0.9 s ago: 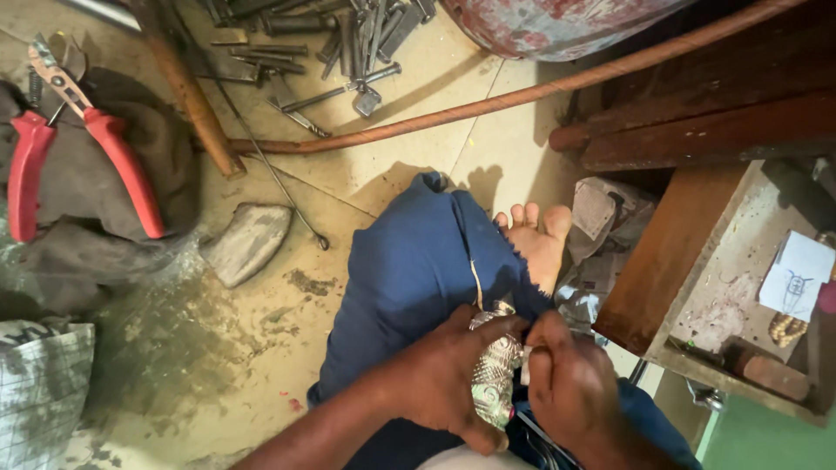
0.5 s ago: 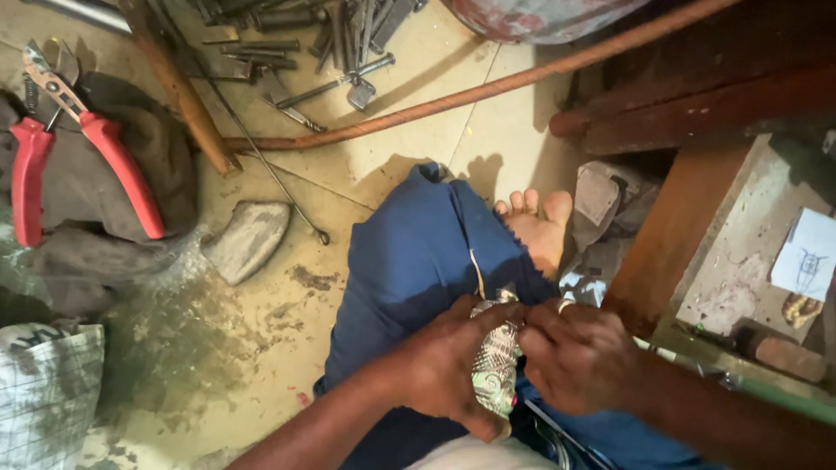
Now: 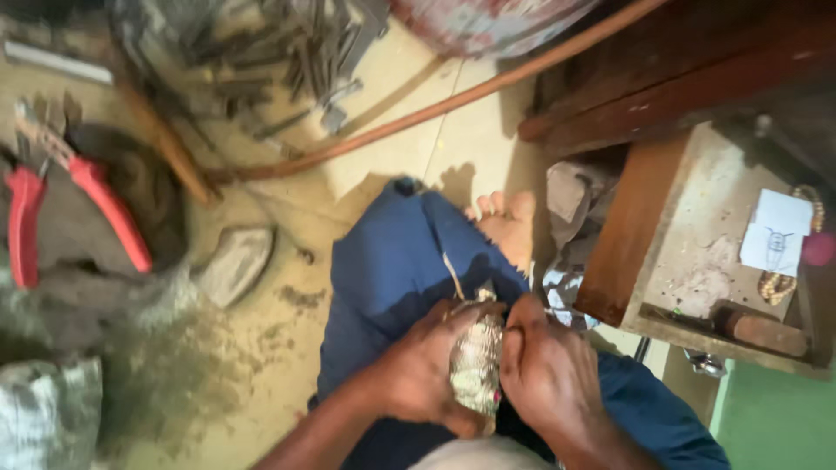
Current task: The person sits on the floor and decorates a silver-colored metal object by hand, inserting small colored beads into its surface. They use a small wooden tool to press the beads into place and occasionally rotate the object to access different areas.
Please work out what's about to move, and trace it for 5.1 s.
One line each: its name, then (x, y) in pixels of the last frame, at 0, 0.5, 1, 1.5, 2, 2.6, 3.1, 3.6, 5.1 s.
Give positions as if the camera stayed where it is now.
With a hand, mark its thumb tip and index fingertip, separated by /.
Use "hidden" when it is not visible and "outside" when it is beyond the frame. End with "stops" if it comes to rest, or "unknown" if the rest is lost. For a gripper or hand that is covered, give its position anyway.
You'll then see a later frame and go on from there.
ornate silver conical crown: (477, 360) (523, 396) (581, 432) (619, 461) outside outside outside outside outside
small silvery-white tube tool: (604, 399) (648, 423) outside outside outside outside outside outside hidden
left hand: (481, 429)/(499, 305) (518, 468)/(537, 349) outside/(599, 407) outside/(655, 452) outside/(676, 463) outside outside outside/(677, 442) outside
right hand: (514, 331)/(518, 330) (656, 391)/(641, 387) (645, 456)/(635, 421) outside/(654, 457) outside outside outside outside (635, 347)/(640, 327)

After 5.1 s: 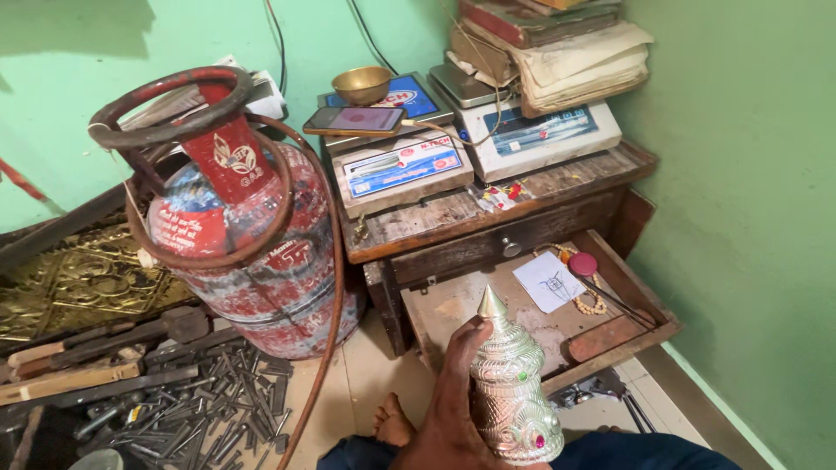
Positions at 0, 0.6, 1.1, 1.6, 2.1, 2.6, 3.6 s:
ornate silver conical crown: (509, 385) (506, 390) (506, 404) (468, 417) outside outside outside
left hand: (543, 469)/(478, 332) (536, 459)/(477, 329) (524, 456)/(472, 342) outside/(444, 364) outside/(370, 458) outside outside/(383, 467)
right hand: (472, 439)/(469, 423) (475, 434)/(469, 417) (504, 452)/(495, 432) (679, 448)/(669, 433) outside outside/(664, 464) outside

